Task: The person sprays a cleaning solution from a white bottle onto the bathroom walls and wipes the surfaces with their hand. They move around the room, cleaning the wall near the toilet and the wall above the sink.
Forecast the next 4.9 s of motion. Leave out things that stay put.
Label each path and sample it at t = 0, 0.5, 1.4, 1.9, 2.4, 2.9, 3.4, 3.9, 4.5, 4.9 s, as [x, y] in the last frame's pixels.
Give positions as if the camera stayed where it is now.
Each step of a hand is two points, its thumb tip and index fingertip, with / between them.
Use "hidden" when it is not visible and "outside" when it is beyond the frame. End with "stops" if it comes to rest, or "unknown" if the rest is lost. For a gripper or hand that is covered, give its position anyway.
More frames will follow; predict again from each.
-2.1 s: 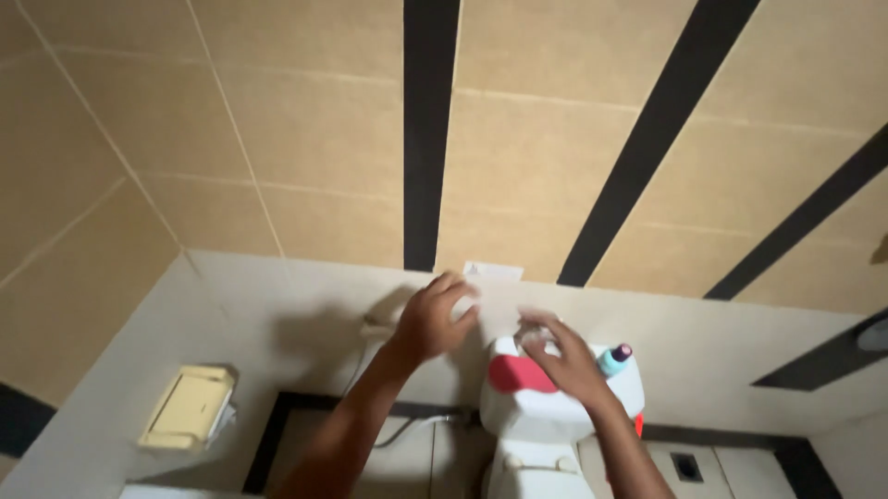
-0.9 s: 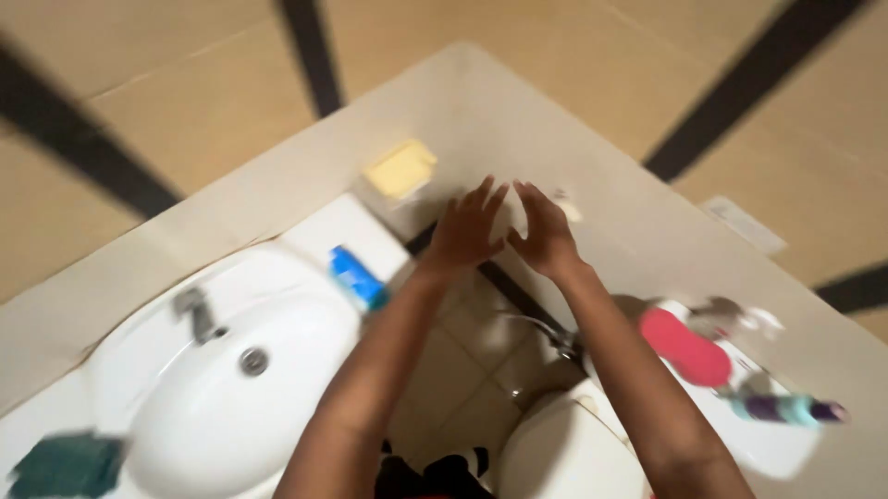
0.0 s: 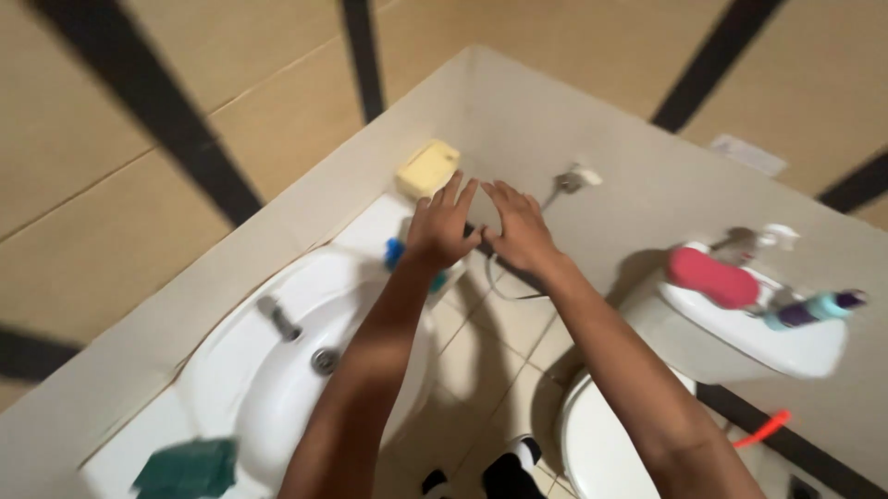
clear spray bottle with white trigger nozzle: [746, 245] [746, 245] [746, 245] [617, 168] [674, 80] outside outside [676, 73] [776, 93] [739, 109]
left hand: [479, 234]/[471, 177] [548, 226]/[564, 170] [599, 244]/[625, 212] [612, 249]/[623, 238] [698, 194]/[683, 186] [706, 82]/[703, 78] [648, 46]/[669, 16] [688, 55]/[744, 16] [705, 62]/[776, 17] [722, 77]/[800, 19]
right hand: [482, 230]/[483, 181] [554, 213]/[575, 172] [628, 248]/[657, 222] [601, 267]/[642, 246] [662, 195]/[715, 181] [735, 87]/[753, 102] [677, 82]/[693, 96] [734, 139]/[745, 154] [826, 140]/[833, 156] [767, 174]/[775, 189]

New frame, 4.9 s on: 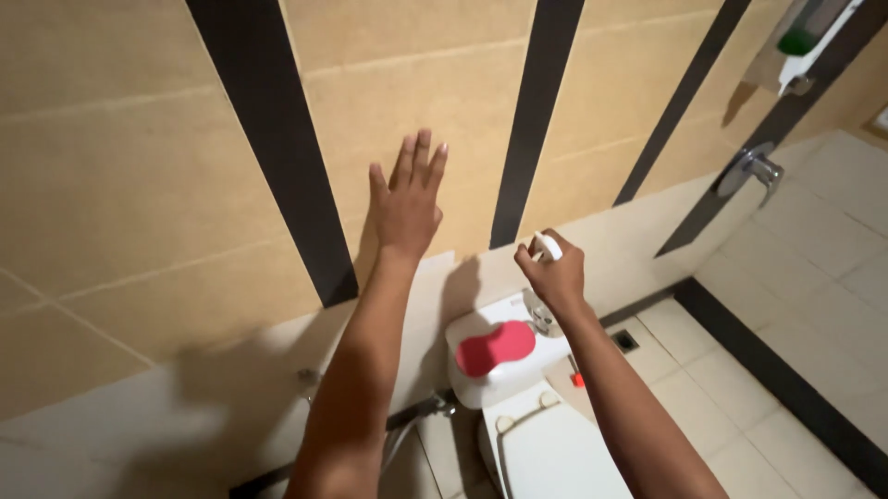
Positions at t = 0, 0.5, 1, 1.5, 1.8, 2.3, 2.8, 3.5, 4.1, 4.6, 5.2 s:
clear spray bottle with white trigger nozzle: [547, 283] [559, 243] [545, 317] [523, 313] [513, 316] [563, 236] [547, 279] [515, 268] [565, 229] [529, 291] [509, 283]
left hand: [424, 200]/[441, 145] [433, 208]/[431, 163] stops
right hand: [519, 244]/[531, 248] [537, 199]/[551, 204] [521, 277]/[533, 283] [492, 286]/[502, 288] [480, 291]/[492, 292] [543, 189]/[556, 195] [522, 239]/[533, 244] [488, 230]/[501, 236] [550, 183]/[561, 192] [505, 257]/[517, 261] [482, 248]/[494, 254]

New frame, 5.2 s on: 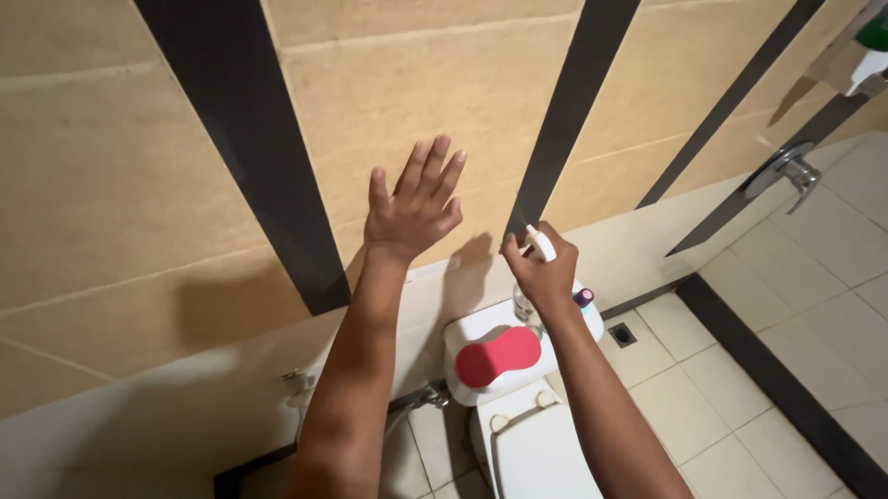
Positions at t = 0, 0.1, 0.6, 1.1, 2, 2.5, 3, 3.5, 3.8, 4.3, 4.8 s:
clear spray bottle with white trigger nozzle: [533, 274] [539, 258] [613, 212] [628, 260] [671, 192] [623, 267] [704, 197] [690, 214] [692, 230] [706, 219] [709, 221]
left hand: [453, 192]/[461, 148] [454, 192]/[461, 147] [461, 188]/[468, 143] [475, 190]/[480, 147] [553, 122]/[572, 67] [555, 119]/[575, 64] [623, 180]/[622, 126] [681, 253]/[673, 183] [685, 245]/[677, 194] [699, 220]/[693, 194] [710, 220]/[700, 199]
right hand: [508, 236]/[519, 243] [515, 217]/[528, 225] [600, 159]/[612, 168] [616, 208]/[626, 216] [650, 146]/[660, 157] [596, 229]/[605, 235] [700, 147]/[703, 158] [692, 180]/[688, 180] [688, 203]/[684, 198] [699, 213]/[707, 189] [709, 229]/[713, 206]

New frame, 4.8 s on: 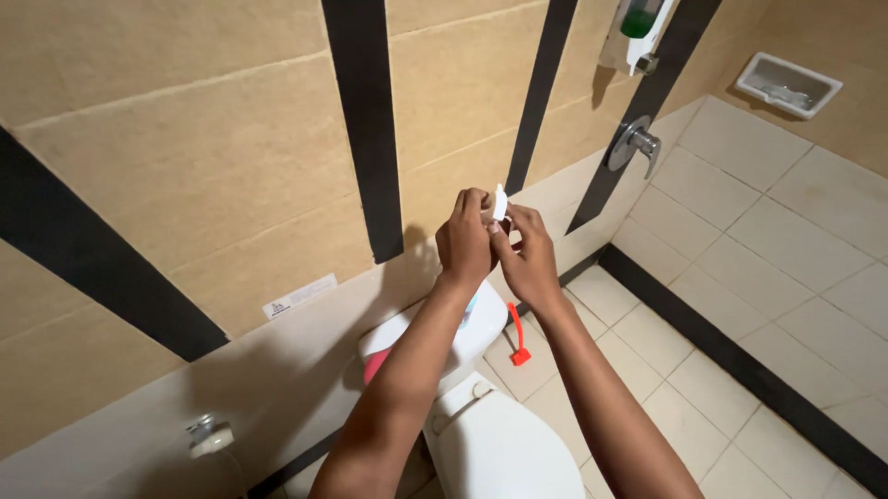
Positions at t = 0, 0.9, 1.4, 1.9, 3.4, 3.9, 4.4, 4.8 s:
clear spray bottle with white trigger nozzle: [497, 219] [490, 265] [417, 303] [390, 321] [615, 218] [624, 195] [635, 180] [634, 159]
left hand: [501, 218]/[487, 201] [500, 265]/[485, 246] [423, 300]/[409, 286] [401, 315]/[386, 297] [625, 211]/[606, 201] [636, 192]/[620, 181] [646, 172]/[630, 168] [646, 149]/[628, 149]
right hand: [492, 228]/[499, 205] [494, 277]/[499, 248] [419, 312]/[419, 289] [397, 337]/[402, 306] [644, 244]/[638, 209] [652, 240]/[651, 196] [657, 208]/[653, 167] [656, 183]/[646, 146]

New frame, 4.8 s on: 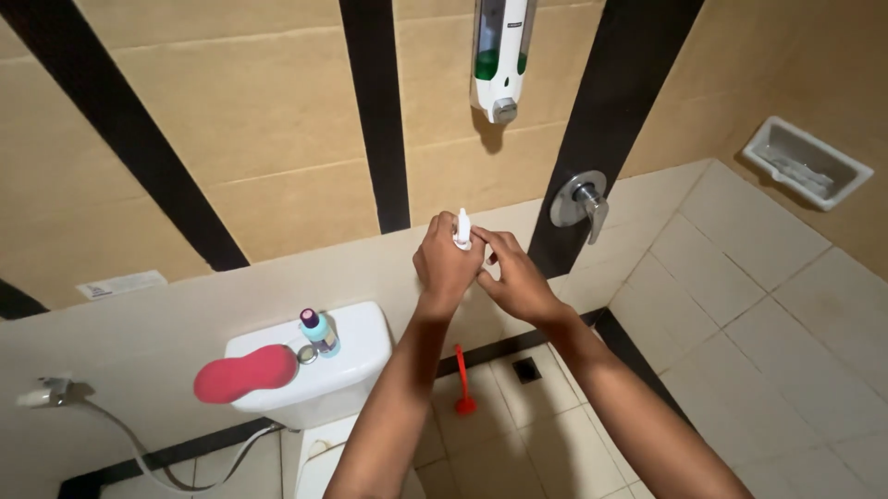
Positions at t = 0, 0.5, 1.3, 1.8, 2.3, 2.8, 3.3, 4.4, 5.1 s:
clear spray bottle with white trigger nozzle: [462, 240] [477, 216] [523, 195] [561, 184] [587, 192] [597, 210] [584, 260] [692, 207] [644, 245]
left hand: [477, 231]/[459, 226] [489, 209]/[474, 204] [536, 186]/[517, 188] [584, 171]/[566, 162] [608, 192]/[580, 172] [609, 196]/[586, 179] [588, 241]/[565, 236] [712, 187]/[693, 169] [655, 225]/[637, 213]
right hand: [478, 274]/[473, 227] [491, 245]/[484, 201] [517, 248]/[534, 173] [541, 224]/[550, 178] [571, 197]/[579, 162] [573, 188]/[578, 170] [553, 240]/[555, 224] [666, 180]/[673, 164] [616, 223]/[622, 210]

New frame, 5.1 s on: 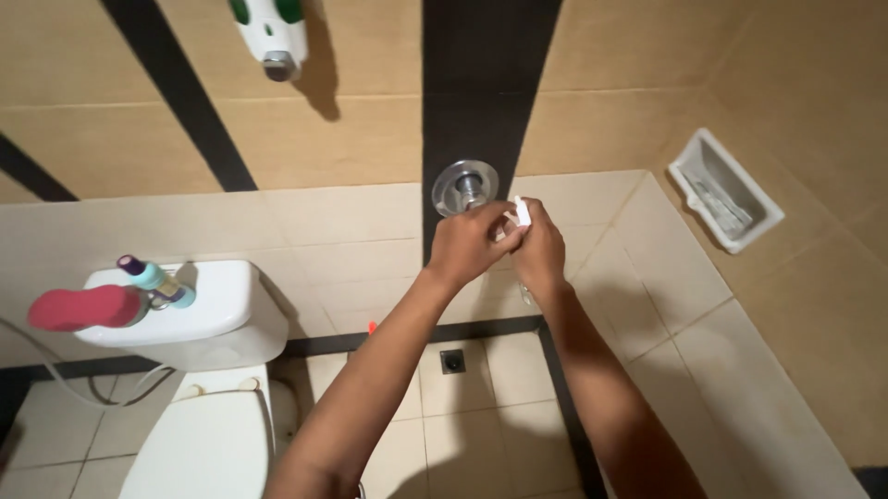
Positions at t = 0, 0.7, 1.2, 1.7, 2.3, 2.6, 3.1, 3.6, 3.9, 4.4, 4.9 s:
clear spray bottle with white trigger nozzle: [524, 247] [505, 157] [559, 173] [584, 181] [582, 190] [577, 188] [568, 173] [542, 163] [530, 169] [524, 175] [561, 120]
left hand: [526, 226]/[513, 208] [509, 143]/[493, 117] [567, 152]/[554, 125] [590, 171]/[579, 147] [593, 165]/[582, 141] [590, 161]/[581, 138] [572, 149]/[566, 125] [545, 132]/[542, 118] [535, 143]/[533, 131] [531, 146]/[531, 133] [572, 91]/[570, 63]
right hand: [506, 216]/[519, 203] [494, 136]/[495, 112] [547, 142]/[557, 119] [567, 158]/[580, 146] [568, 159]/[582, 140] [564, 160]/[580, 143] [560, 143]/[572, 136] [543, 138]/[550, 129] [537, 153]/[540, 144] [529, 150]/[534, 139] [566, 90]/[586, 77]

